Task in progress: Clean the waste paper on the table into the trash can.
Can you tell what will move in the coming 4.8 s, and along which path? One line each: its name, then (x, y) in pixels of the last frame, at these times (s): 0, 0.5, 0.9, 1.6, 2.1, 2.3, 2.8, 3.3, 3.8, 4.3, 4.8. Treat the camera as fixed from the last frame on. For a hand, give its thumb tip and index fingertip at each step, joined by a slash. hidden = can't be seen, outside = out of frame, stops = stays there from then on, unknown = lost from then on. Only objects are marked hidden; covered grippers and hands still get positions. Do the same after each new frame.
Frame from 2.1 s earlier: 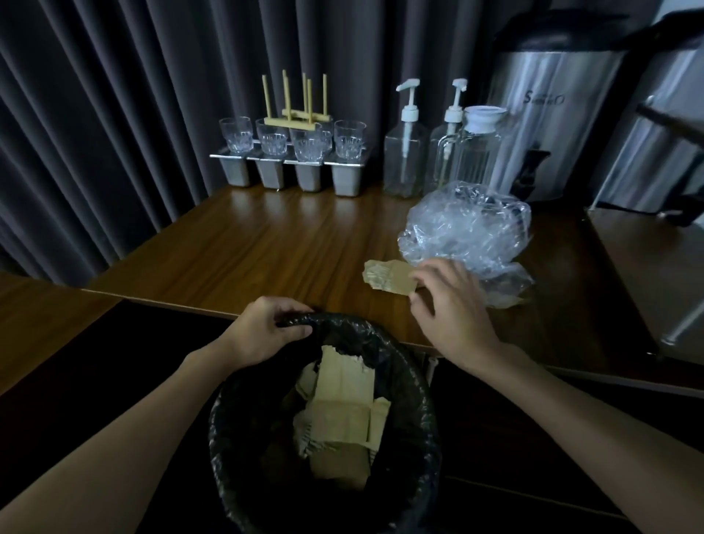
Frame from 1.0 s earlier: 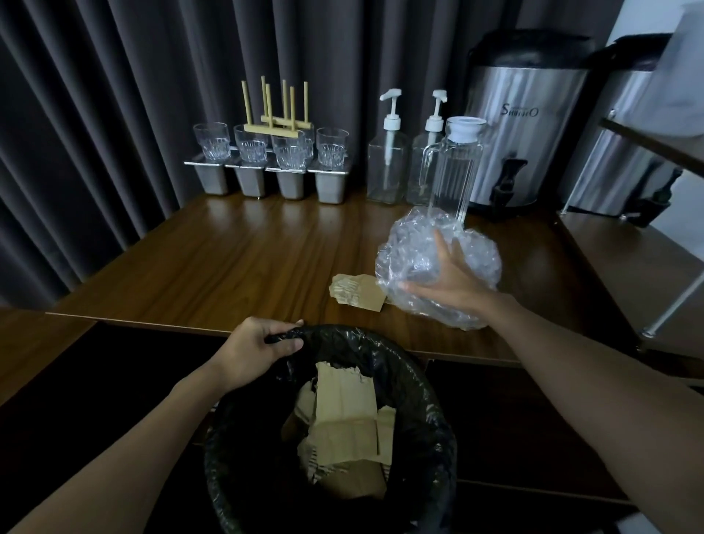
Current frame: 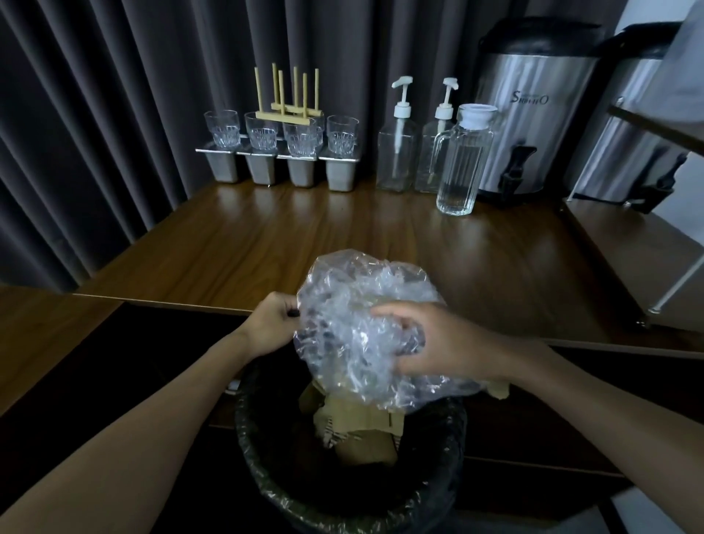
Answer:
black-lined trash can: (350, 432) (340, 429) (343, 429) (343, 428) (338, 432) (338, 431) (334, 425) (335, 428) (330, 434) (375, 523) outside
crumpled clear plastic wrap with cardboard scrap: (372, 330) (343, 423) (347, 427) (352, 424) (339, 427) (334, 425) (327, 425) (329, 429) (327, 434) (353, 466) (359, 500)
left hand: (310, 326)/(312, 336) (320, 318)/(328, 311) (320, 317)/(326, 309) (318, 318)/(325, 310) (320, 317)/(326, 314) (320, 319)/(326, 314) (319, 317)/(326, 311) (318, 321)/(324, 309) (294, 324)/(305, 321) (278, 341)/(291, 338) (249, 364)/(263, 358)
right hand: (382, 366)/(358, 308) (350, 426)/(328, 365) (338, 414)/(328, 347) (429, 387)/(427, 340) (378, 405)/(381, 368) (349, 412)/(359, 364) (308, 435)/(318, 365) (328, 427)/(328, 367) (349, 401)/(345, 352) (350, 409)/(356, 374) (384, 365)/(379, 334)

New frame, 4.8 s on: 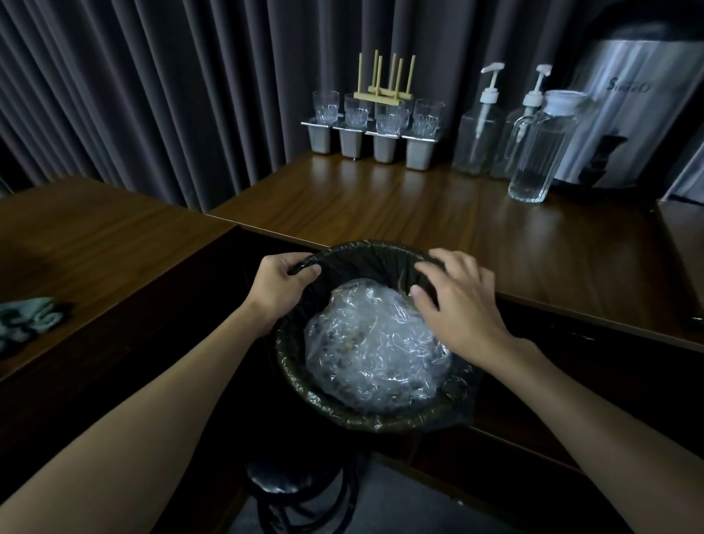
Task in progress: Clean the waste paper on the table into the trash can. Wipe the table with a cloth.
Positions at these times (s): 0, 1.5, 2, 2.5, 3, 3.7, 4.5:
black-lined trash can: (376, 336) (282, 391) (257, 351) stops
crumpled clear plastic wrap with cardboard scrap: (374, 346) (281, 390) (243, 350) stops
green cloth: (28, 319) (28, 319) (28, 319) (28, 319) (40, 295) (106, 270) (112, 257)
left hand: (316, 265)/(327, 264) (230, 383)/(224, 369) (212, 297)/(217, 292) (26, 250)/(31, 238) (3, 296)/(7, 299) (82, 285)/(65, 271) (36, 276)/(54, 271)
right hand: (415, 284)/(417, 266) (324, 369)/(328, 354) (280, 297)/(280, 285) (64, 277)/(68, 271) (39, 259)/(45, 265) (123, 256)/(122, 249) (145, 230)/(137, 240)

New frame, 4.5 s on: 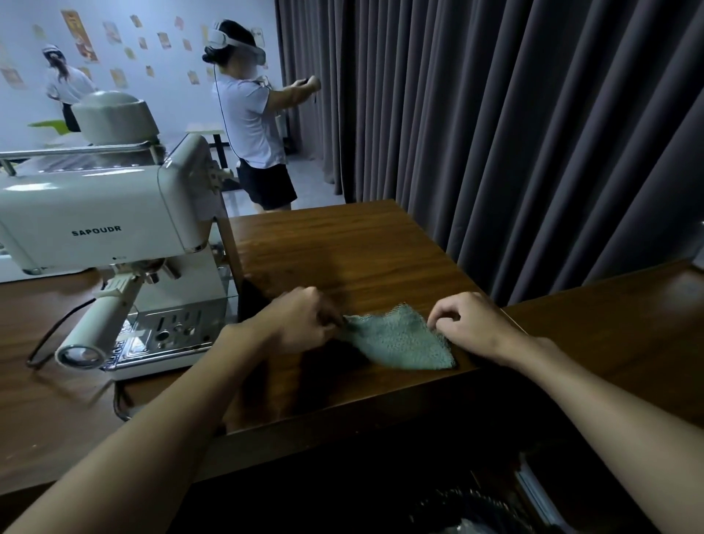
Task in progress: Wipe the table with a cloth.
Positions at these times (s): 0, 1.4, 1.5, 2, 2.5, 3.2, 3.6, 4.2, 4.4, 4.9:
green cloth: (398, 338) (388, 334) (393, 343) (393, 346) (385, 304) (372, 354) (382, 356) (386, 356) (380, 360) (338, 353)
left hand: (335, 324)/(347, 323) (343, 308)/(342, 307) (340, 312)/(340, 300) (340, 331)/(335, 321) (326, 305)/(341, 281) (383, 325)/(381, 315) (420, 325)/(419, 322) (367, 319)/(378, 313) (358, 338)/(384, 331) (322, 369)/(310, 359)
right hand: (440, 319)/(427, 326) (428, 307)/(433, 304) (432, 321)/(439, 320) (429, 343)/(431, 339) (442, 327)/(442, 317) (427, 335)/(445, 328) (443, 341)/(459, 348) (394, 356)/(404, 343) (397, 349)/(404, 356) (341, 356)/(348, 338)

